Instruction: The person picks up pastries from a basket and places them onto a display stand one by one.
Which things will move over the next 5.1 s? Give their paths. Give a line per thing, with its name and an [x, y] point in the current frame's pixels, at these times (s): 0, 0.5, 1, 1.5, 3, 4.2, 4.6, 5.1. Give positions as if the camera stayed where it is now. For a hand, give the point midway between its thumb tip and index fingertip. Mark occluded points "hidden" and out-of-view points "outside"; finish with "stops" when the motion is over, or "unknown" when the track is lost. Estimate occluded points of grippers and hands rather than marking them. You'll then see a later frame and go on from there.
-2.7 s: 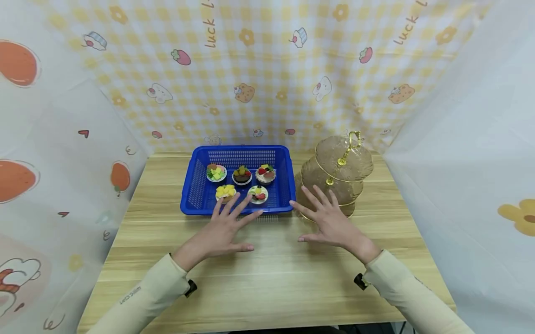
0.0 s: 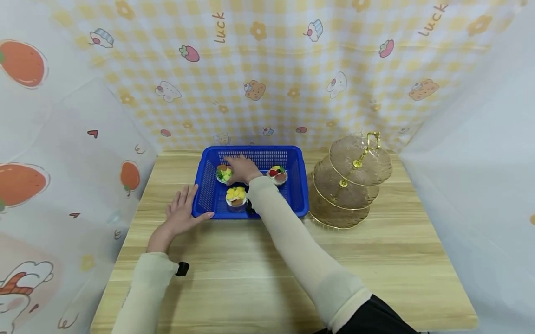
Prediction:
green and pink cupcake with yellow fruit: [224, 173] [225, 174] [225, 175] [227, 167] [306, 152] [352, 150] [351, 152] [349, 153]
right hand: [220, 170] [222, 175] [223, 178] [225, 170] [303, 155] [349, 153] [349, 155] [347, 157]

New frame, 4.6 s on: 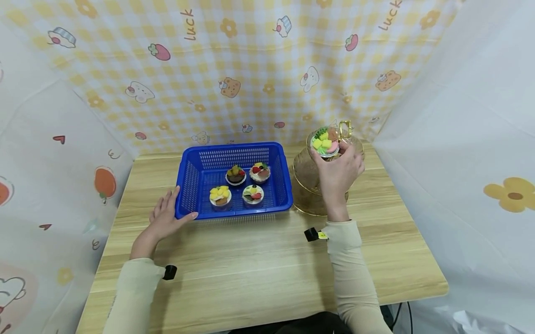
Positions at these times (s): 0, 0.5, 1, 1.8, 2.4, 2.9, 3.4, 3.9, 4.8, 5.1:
chocolate cupcake with fruit: [236, 174] [236, 174] [236, 174] [236, 174] [236, 174] [236, 174] [233, 174] [233, 174] [229, 168] [226, 159]
right hand: [323, 146] [321, 148] [335, 139] [274, 176] [244, 165] [229, 165] [229, 170] [230, 176] [226, 170] [222, 162]

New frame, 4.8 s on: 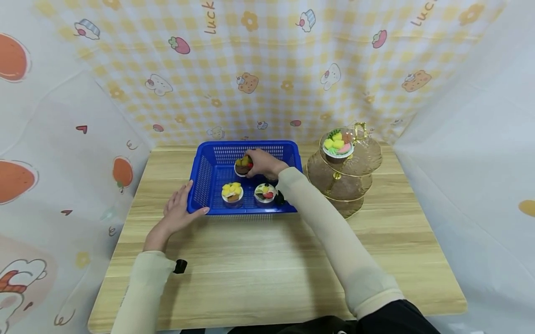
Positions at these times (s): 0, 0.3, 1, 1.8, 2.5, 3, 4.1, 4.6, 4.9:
chocolate cupcake with fruit: [243, 166] [241, 157] [275, 169] [378, 164] [373, 152] stops
right hand: [240, 166] [236, 158] [272, 169] [375, 166] [371, 152] [369, 152] [377, 176] [302, 189] [275, 173]

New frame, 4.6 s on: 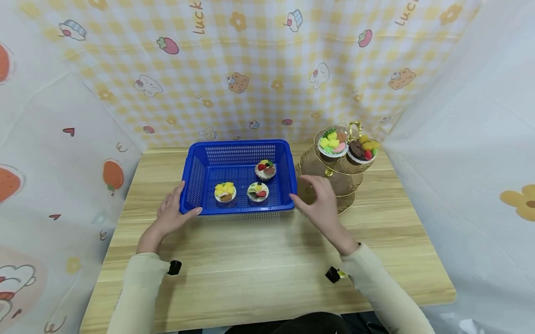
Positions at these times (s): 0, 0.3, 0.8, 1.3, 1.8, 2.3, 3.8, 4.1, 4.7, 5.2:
cream cupcake with red berries: [265, 169] [265, 169] [265, 169] [262, 169] [261, 170] [259, 170] [252, 159] [255, 157] [269, 169] [298, 186]
right hand: [294, 186] [266, 172] [257, 158] [260, 168] [260, 170] [259, 168] [250, 159] [252, 159] [265, 167] [296, 183]

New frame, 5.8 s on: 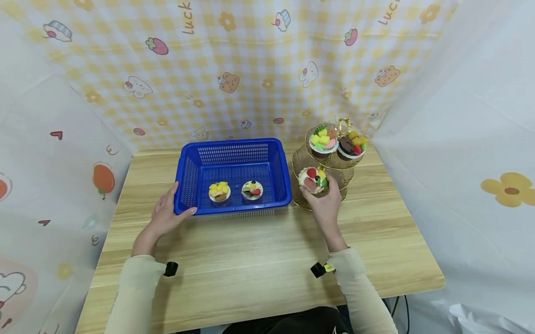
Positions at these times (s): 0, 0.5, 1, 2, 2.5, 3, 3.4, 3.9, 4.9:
cream cupcake with red berries: [313, 180] [313, 171] stops
right hand: [310, 180] [310, 172] [306, 170] [308, 169] [308, 171] [313, 179] [295, 182] [247, 173] [212, 177]

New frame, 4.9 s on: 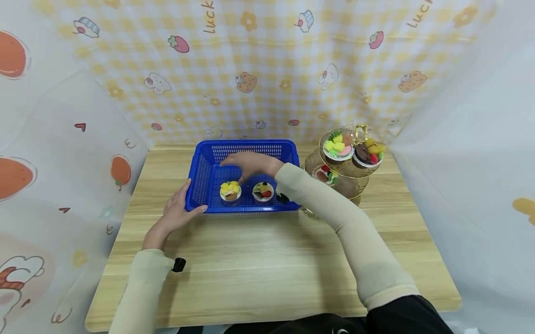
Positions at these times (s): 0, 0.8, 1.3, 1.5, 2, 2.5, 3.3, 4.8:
cream cupcake with yellow fruit: [230, 191] [230, 192] [230, 192] [230, 190] [227, 172] [231, 160] [320, 194] [358, 179]
right hand: [224, 176] [221, 195] [225, 193] [226, 193] [223, 175] [228, 162] [319, 195] [358, 179]

